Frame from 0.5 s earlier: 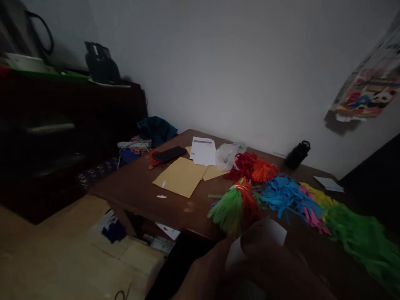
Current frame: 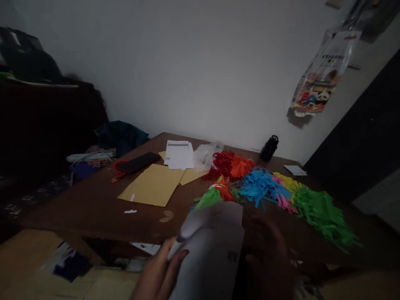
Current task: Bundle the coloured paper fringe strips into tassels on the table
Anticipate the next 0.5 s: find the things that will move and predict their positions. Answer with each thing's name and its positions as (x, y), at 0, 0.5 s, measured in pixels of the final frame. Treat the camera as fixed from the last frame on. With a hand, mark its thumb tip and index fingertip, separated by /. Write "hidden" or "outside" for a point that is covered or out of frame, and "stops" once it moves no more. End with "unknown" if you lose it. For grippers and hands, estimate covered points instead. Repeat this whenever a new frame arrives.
right hand: (239, 252)/(251, 220) (238, 247)/(227, 244)

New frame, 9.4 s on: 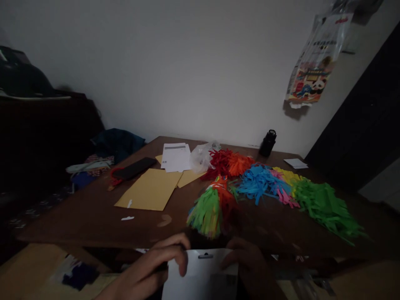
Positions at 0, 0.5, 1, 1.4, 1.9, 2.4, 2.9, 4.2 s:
white cardboard tassel bunting package: (201, 279) (196, 284) (198, 294) (197, 294) (197, 292) (199, 290) (200, 288) (204, 284)
left hand: (177, 275)/(184, 280) (191, 257)/(189, 266) (190, 265)/(193, 263) (189, 262)/(193, 259) (192, 256)/(196, 251) (194, 253)/(199, 247) (197, 249)/(201, 244) (200, 245)/(204, 242)
right hand: (231, 263)/(221, 274) (224, 282)/(205, 247) (214, 267)/(198, 242) (213, 265)/(199, 240) (214, 254)/(201, 239) (213, 258)/(202, 242) (215, 251)/(206, 240) (207, 259)/(213, 251)

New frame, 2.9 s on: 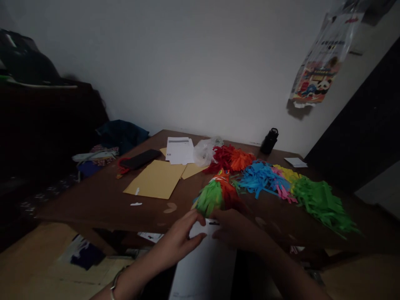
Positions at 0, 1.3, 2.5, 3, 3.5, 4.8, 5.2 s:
white cardboard tassel bunting package: (204, 265) (207, 263) hidden hidden (110, 211) (137, 200) (135, 198)
right hand: (218, 236)/(209, 225) (209, 242)/(215, 236) unknown

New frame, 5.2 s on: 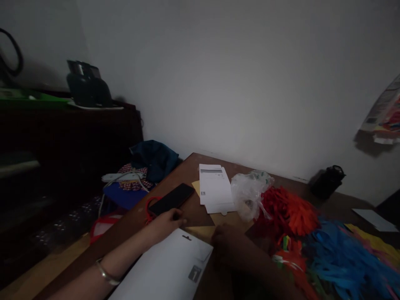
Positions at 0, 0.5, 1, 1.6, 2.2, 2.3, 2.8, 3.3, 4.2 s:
white cardboard tassel bunting package: (166, 270) (174, 277) (175, 282) (176, 281) (175, 280) (175, 280) (174, 277) (172, 282) hidden
yellow sticker backing sheet: (200, 233) (201, 243) (199, 246) (199, 245) (198, 247) (198, 246) (200, 242) (220, 251) (220, 251)
left hand: (185, 220)/(183, 219) (190, 234)/(189, 238) (190, 238)/(186, 245) (189, 237)/(186, 244) (188, 240)/(187, 245) (188, 239)/(186, 245) (188, 232)/(184, 241) (193, 210)/(192, 218) outside
right hand: (215, 257)/(214, 252) (211, 244)/(205, 237) (204, 238)/(201, 240) (205, 237)/(203, 236) (201, 243)/(203, 246) (204, 238)/(202, 243) (213, 227)/(210, 226) (220, 225)/(226, 220) outside

